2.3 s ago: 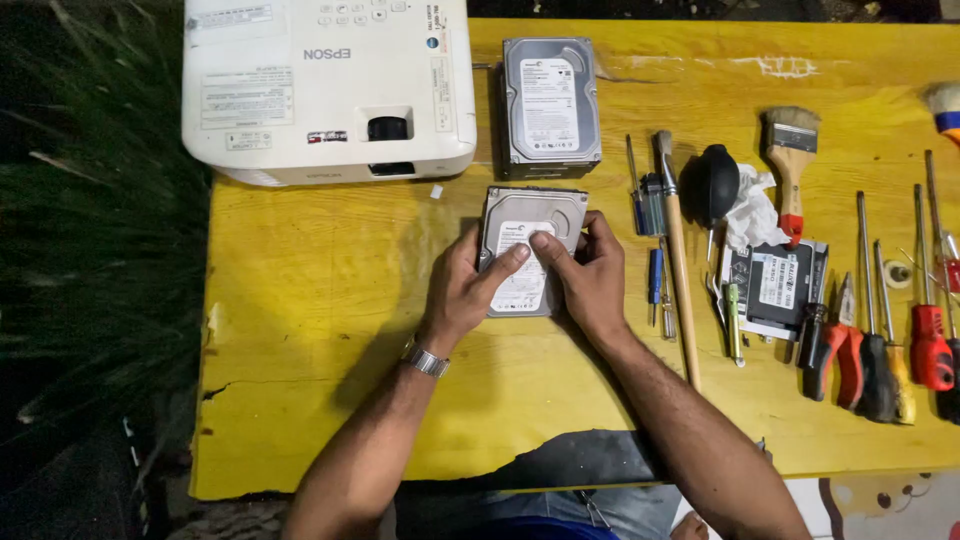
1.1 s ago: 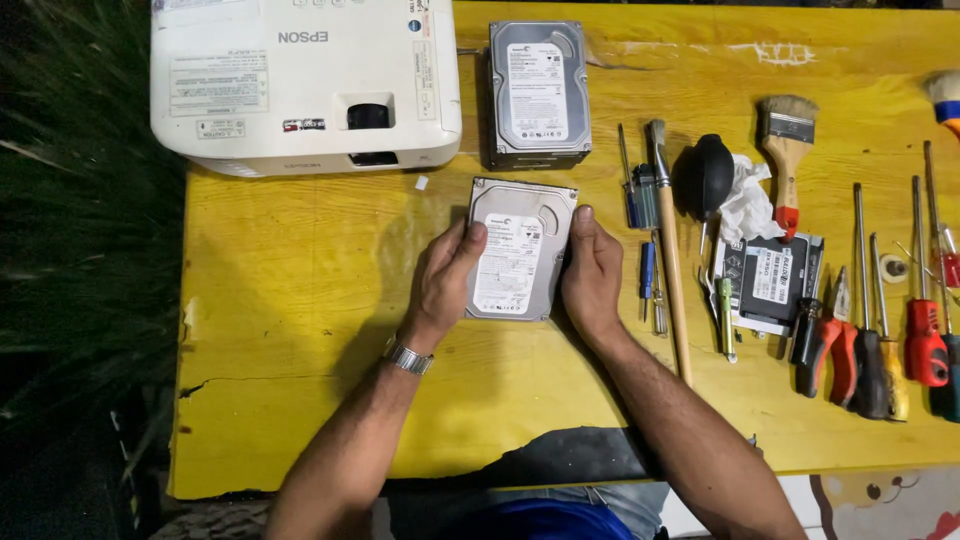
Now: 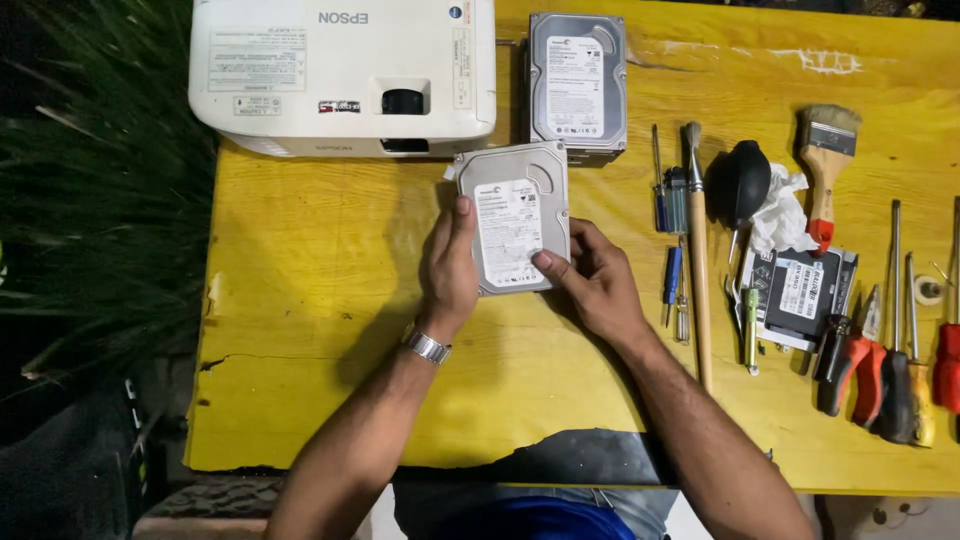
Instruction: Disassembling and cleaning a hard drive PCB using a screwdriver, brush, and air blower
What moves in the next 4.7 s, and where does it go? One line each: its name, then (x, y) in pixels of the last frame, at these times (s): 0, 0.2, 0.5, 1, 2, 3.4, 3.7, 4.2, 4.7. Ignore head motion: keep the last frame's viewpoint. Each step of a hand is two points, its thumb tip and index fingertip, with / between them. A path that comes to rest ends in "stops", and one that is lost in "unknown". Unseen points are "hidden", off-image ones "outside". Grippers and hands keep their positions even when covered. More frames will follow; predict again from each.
3.5-inch hard drive with green circuit board: (514, 219) (518, 216) (501, 225) (511, 232) (525, 239) (513, 235) stops
left hand: (467, 196)/(478, 184) (522, 229)/(471, 203) (495, 264)/(487, 168) (441, 197)/(511, 195) (459, 206)/(466, 182) (451, 214)/(476, 207) (471, 220)/(499, 204) (461, 219)/(484, 212) (468, 215)/(493, 216)
right hand: (537, 253)/(543, 223) (549, 260)/(569, 228) (513, 288)/(523, 257) (512, 283)/(520, 249) (515, 284)/(519, 258) (528, 276)/(578, 207) (539, 261)/(577, 221) (567, 247)/(576, 224) (578, 246)/(575, 210)

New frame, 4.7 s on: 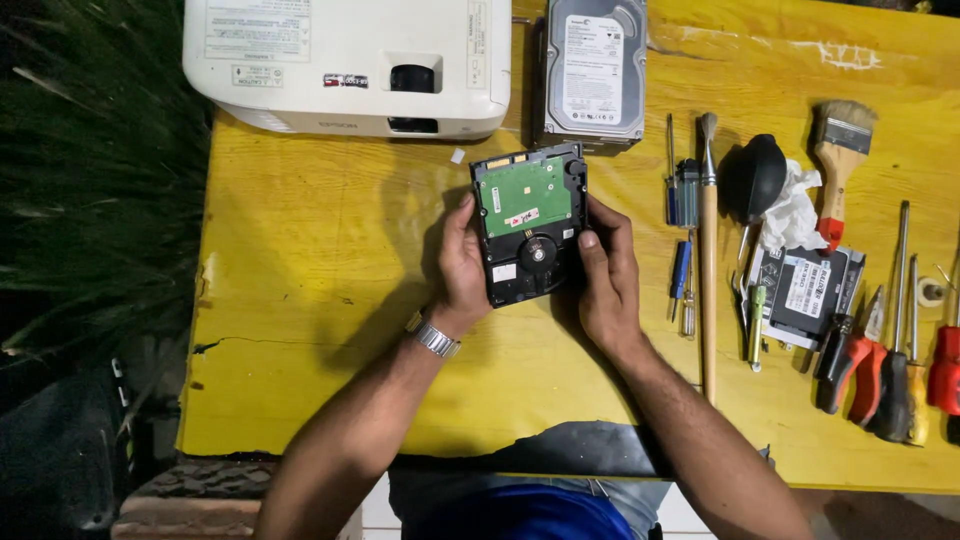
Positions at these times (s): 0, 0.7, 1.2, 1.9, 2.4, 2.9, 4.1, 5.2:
3.5-inch hard drive with green circuit board: (530, 225) (536, 233) (552, 231) (585, 242) (526, 233) (532, 237) (548, 267) (547, 270)
small precision screwdriver with dark blue handle: (670, 186) (670, 186) (670, 186) (670, 186) (670, 186) (670, 186) (673, 229) (630, 244)
left hand: (483, 199)/(509, 201) (528, 200)/(521, 232) (500, 226)/(502, 275) (495, 206)/(534, 168) (470, 190)/(472, 179) (505, 195)/(480, 159) (528, 221)/(519, 194) (525, 224)/(512, 199)
right hand: (594, 235)/(592, 198) (555, 254)/(593, 216) (503, 312)/(612, 191) (604, 313)/(564, 203) (605, 228)/(614, 206) (686, 226)/(703, 226) (680, 233)/(709, 208) (621, 252)/(659, 226)

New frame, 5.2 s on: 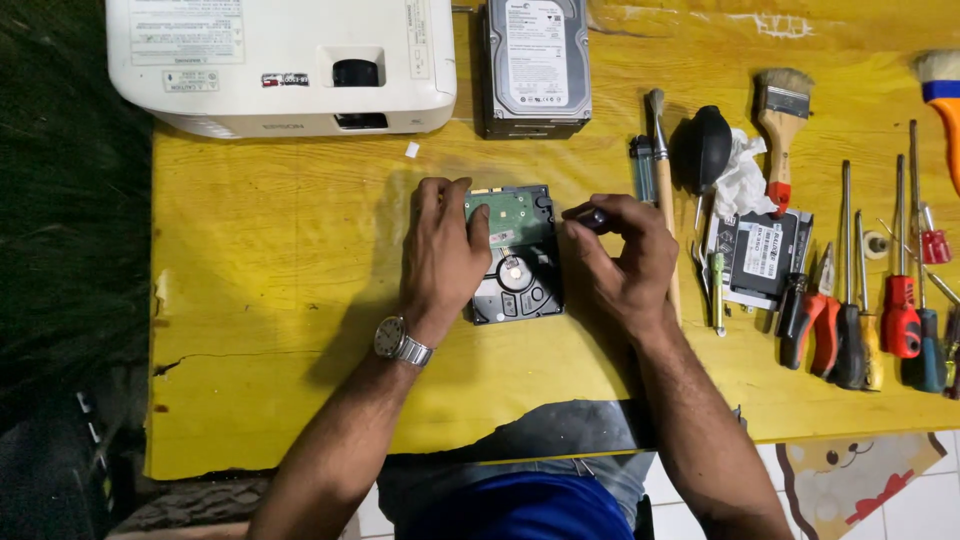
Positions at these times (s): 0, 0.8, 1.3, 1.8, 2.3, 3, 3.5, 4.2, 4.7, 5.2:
small precision screwdriver with dark blue handle: (585, 219) (590, 212) (589, 206) (576, 208) (563, 207) (556, 208) (549, 209) (570, 202) (562, 207) (552, 197)
left hand: (483, 210)/(468, 186) (473, 202)/(464, 184) (491, 214)/(509, 196) (509, 242)/(533, 230) (503, 240)/(521, 233) (506, 242)/(521, 230) (504, 239)/(515, 235) (506, 238)/(528, 229) (516, 242)/(521, 231) (527, 226)/(532, 233)
right hand: (577, 228)/(611, 198) (596, 216)/(609, 183) (594, 213)/(610, 183) (571, 212)/(600, 185) (556, 212)/(582, 180) (548, 212)/(558, 178) (540, 216)/(537, 185) (595, 198)/(574, 181) (558, 210)/(555, 190) (527, 235)/(556, 160)

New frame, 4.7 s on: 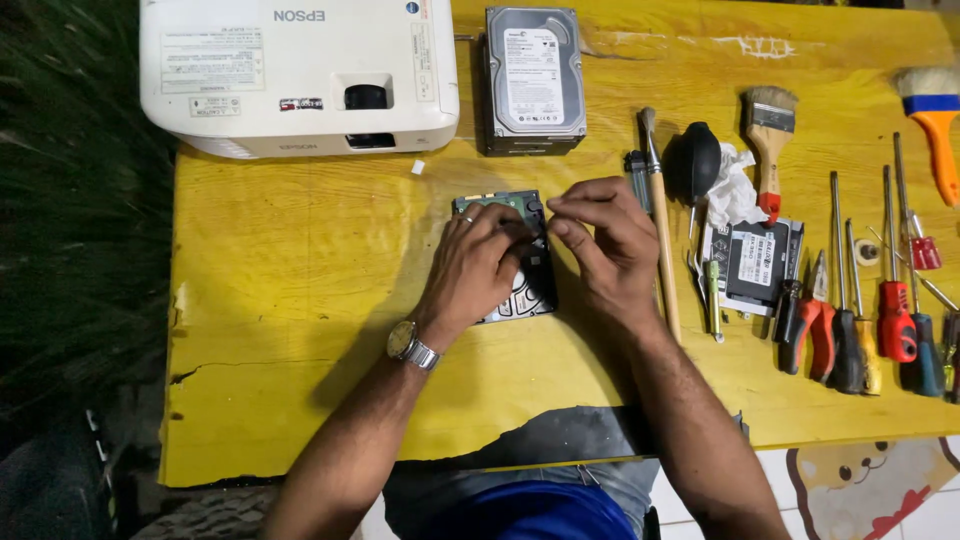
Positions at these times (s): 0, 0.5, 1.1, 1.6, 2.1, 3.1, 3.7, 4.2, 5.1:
small precision screwdriver with dark blue handle: (561, 214) (551, 205) (554, 209) (553, 220) (563, 207) (573, 212) (574, 216) (619, 187) (592, 206)
left hand: (519, 251)/(523, 241) (529, 235)/(534, 242) (527, 239)/(526, 240) (520, 242)/(526, 230) (525, 242)/(527, 235) (524, 238)/(522, 241) (526, 239)/(523, 244) (533, 239)/(528, 241) (413, 199)/(412, 199)
right hand: (558, 218)/(554, 199) (529, 242)/(554, 172) (542, 233)/(551, 218) (534, 237)/(549, 224) (548, 230)/(554, 216) (544, 231)/(553, 214) (553, 233)/(550, 191) (584, 214)/(599, 166) (555, 224)/(611, 170)

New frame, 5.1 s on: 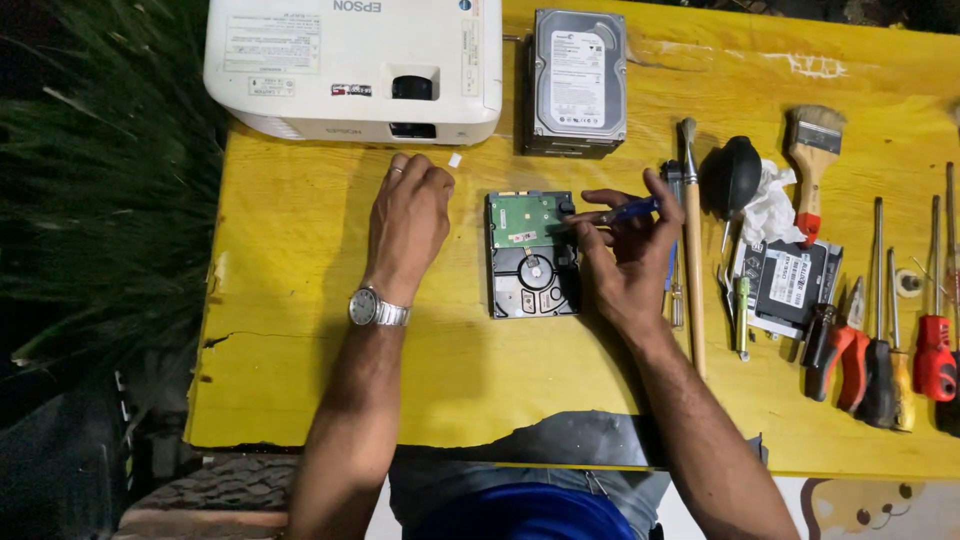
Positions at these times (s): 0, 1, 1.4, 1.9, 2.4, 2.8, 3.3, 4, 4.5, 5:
small precision screwdriver with dark blue handle: (626, 212) (538, 219) (502, 226) (487, 215) (503, 210) (503, 209) (495, 219) (486, 230) stops
left hand: (446, 193)/(446, 192) (485, 238)/(488, 241) (487, 247)/(490, 243) (487, 249)/(495, 244) (484, 245)/(494, 245) (478, 246)/(483, 249) (487, 257)/(499, 241) (505, 245)/(486, 255) (499, 252)/(494, 241) (492, 237)/(494, 242)
right hand: (586, 227)/(648, 177) (526, 236)/(553, 185) (507, 246)/(493, 202) (488, 245)/(498, 212) (500, 219)/(517, 210) (490, 215)/(517, 208) (504, 234)/(518, 223) (482, 252)/(498, 223) (482, 230)/(495, 198) (488, 231)/(482, 211)

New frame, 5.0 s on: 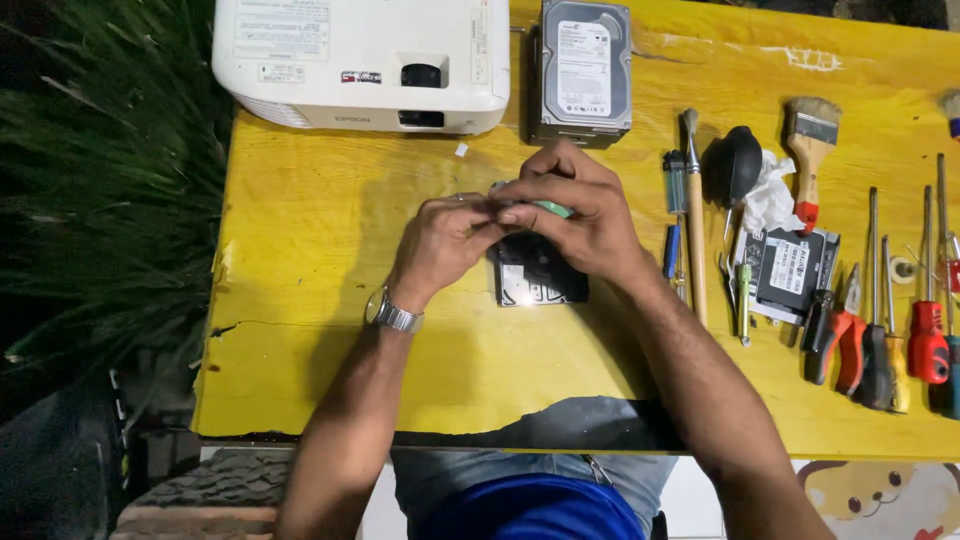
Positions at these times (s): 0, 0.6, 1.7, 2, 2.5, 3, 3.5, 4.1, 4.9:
small precision screwdriver with dark blue handle: (507, 206) hidden (507, 198) (506, 198) (505, 197) (506, 204) hidden hidden (552, 166)
left hand: (505, 222)/(506, 227) (516, 218)/(508, 214) (510, 217)/(494, 224) (509, 221)/(494, 214) (485, 223)/(488, 212) (506, 229)/(494, 230) (518, 240)/(496, 233) (516, 243)/(493, 235) (457, 195)/(454, 189)
right hand: (506, 212)/(500, 192) (503, 213)/(487, 187) (504, 208)/(496, 184) (510, 203)/(493, 192) (504, 207)/(496, 184) (495, 225)/(493, 193) (512, 207)/(494, 194) (503, 211)/(489, 197) (554, 171)/(536, 150)

